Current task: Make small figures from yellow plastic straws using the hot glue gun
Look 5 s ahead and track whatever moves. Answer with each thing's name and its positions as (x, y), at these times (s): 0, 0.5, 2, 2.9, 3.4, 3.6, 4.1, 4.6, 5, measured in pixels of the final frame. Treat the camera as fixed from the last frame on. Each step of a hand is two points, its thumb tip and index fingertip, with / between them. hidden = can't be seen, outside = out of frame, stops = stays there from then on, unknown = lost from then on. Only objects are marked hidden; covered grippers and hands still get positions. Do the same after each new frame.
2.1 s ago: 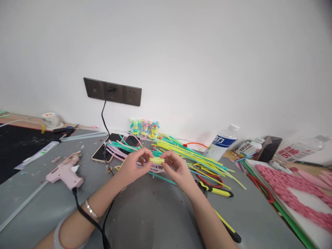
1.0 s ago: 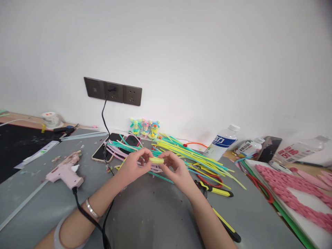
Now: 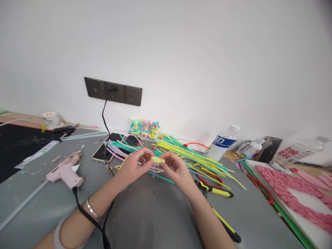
small folded yellow straw piece: (158, 160) (156, 161) (157, 159) (162, 154) stops
left hand: (153, 160)/(153, 160) (153, 158)/(154, 159) (150, 150)/(146, 155) (153, 157)/(153, 155) (153, 158)/(153, 157) (153, 157)/(153, 158) (157, 167)/(158, 165) (155, 160)/(158, 160) (157, 168)/(157, 166)
right hand: (160, 162)/(160, 161) (156, 163)/(152, 161) (159, 162)/(157, 154) (163, 158)/(162, 150) stops

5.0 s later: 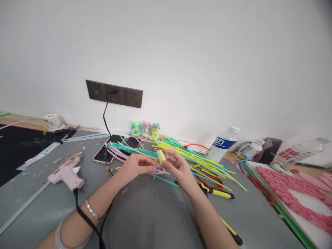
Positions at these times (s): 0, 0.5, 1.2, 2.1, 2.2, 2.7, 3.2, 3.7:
small folded yellow straw piece: (161, 156) (160, 158) (160, 156) (160, 155) (160, 155) (159, 157) (165, 153) (155, 184)
left hand: (158, 169)/(157, 167) (156, 172)/(158, 172) (153, 161)/(153, 160) (153, 161)/(155, 161) (153, 162)/(155, 161) (156, 165)/(156, 163) (153, 162)/(154, 161) (152, 165)/(153, 162)
right hand: (163, 161)/(162, 152) (161, 162)/(160, 153) (161, 159)/(160, 155) (163, 158)/(160, 154) (163, 158)/(160, 154) (161, 159)/(159, 154) (166, 156)/(166, 152) (159, 185)/(155, 182)

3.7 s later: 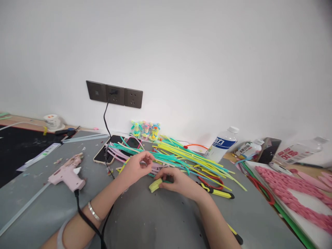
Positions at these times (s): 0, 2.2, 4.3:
smartphone in pale case: (106, 151) (106, 151) (136, 138)
bunch of teal, pink and yellow straws: (131, 152) (154, 156) (160, 155)
left hand: (152, 165)/(154, 162) (125, 139)/(127, 132) (139, 153)/(133, 135)
right hand: (159, 185)/(155, 182) (130, 155)/(128, 150) (142, 133)/(129, 136)

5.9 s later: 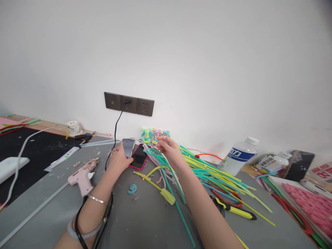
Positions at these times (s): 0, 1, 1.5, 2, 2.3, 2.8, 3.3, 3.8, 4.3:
small folded yellow straw piece: (168, 196) (168, 196) (168, 196) (168, 197) (169, 200) (169, 196) (166, 168) stops
smartphone in pale case: (127, 149) (121, 155) stops
bunch of teal, pink and yellow straws: (165, 162) (166, 162) (192, 169) stops
left hand: (130, 158)/(121, 141) (148, 164)/(149, 148) (162, 186)/(164, 177) (161, 198)/(164, 193) (164, 200)/(166, 197) (166, 195)/(167, 193) (162, 171)/(163, 163) (163, 169)/(164, 166) (163, 167)/(163, 165)
right hand: (158, 140)/(157, 139) (158, 142)/(159, 139) (158, 162)/(159, 164) (162, 171)/(161, 177) (164, 170)/(163, 175) (165, 171)/(164, 180) (166, 167)/(165, 168) (167, 169)/(167, 163) (169, 168)/(168, 165)

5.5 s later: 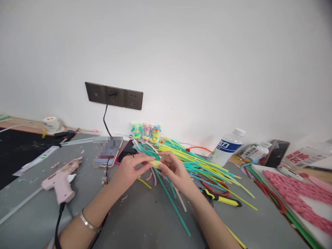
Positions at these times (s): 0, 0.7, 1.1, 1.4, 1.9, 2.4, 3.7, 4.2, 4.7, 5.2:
small folded yellow straw piece: (155, 164) (156, 163) (149, 160) (146, 156) (148, 161) (149, 161) (149, 161) (150, 163) (150, 163) (146, 159)
bunch of teal, pink and yellow straws: (183, 163) (183, 163) (183, 163) (183, 163) (183, 163) (185, 154) (183, 151) (183, 149) (182, 151) (180, 157)
left hand: (152, 163)/(155, 160) (153, 164)/(154, 157) (151, 162)/(151, 160) (147, 158)/(148, 155) (151, 161)/(148, 162) (151, 161)/(149, 162) (151, 163)/(150, 164) (152, 164)/(152, 166) (152, 164)/(152, 165) (149, 162)/(146, 162)
right hand: (159, 163)/(157, 158) (157, 166)/(156, 163) (173, 158)/(173, 148) (194, 148)/(195, 152) (167, 167)/(171, 167) (173, 161)/(173, 161) (179, 155)/(178, 158) (180, 154)/(176, 153) (178, 154)/(175, 152) (175, 157)/(172, 155)

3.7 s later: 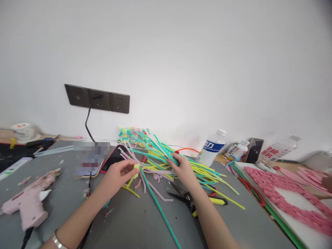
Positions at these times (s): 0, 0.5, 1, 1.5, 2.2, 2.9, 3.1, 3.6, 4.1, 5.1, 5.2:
long teal straw: (157, 203) (157, 203) (157, 203) (157, 203) (157, 203) (173, 194) (180, 187) (181, 168) (189, 162) (185, 162) (182, 159)
bunch of teal, pink and yellow straws: (170, 155) (170, 154) (169, 155) (168, 161) (171, 159) stops
left hand: (139, 169)/(139, 170) (140, 171)/(140, 173) (140, 170)/(140, 172) (136, 169)/(134, 168) (140, 170)/(137, 171) (141, 170)/(140, 173) (141, 170)/(140, 172) (142, 170)/(141, 174) (143, 176)/(142, 173) (139, 169)/(140, 169) (138, 168)/(139, 167)
right hand: (168, 159)/(167, 162) (169, 157)/(165, 157) (167, 158)/(164, 156) (164, 161)/(161, 159) (150, 180)/(161, 186) (161, 183)/(167, 182) (161, 165)/(164, 165) (174, 150)/(179, 166) (165, 156)/(163, 163) (164, 155)/(165, 172) (167, 153)/(168, 174)

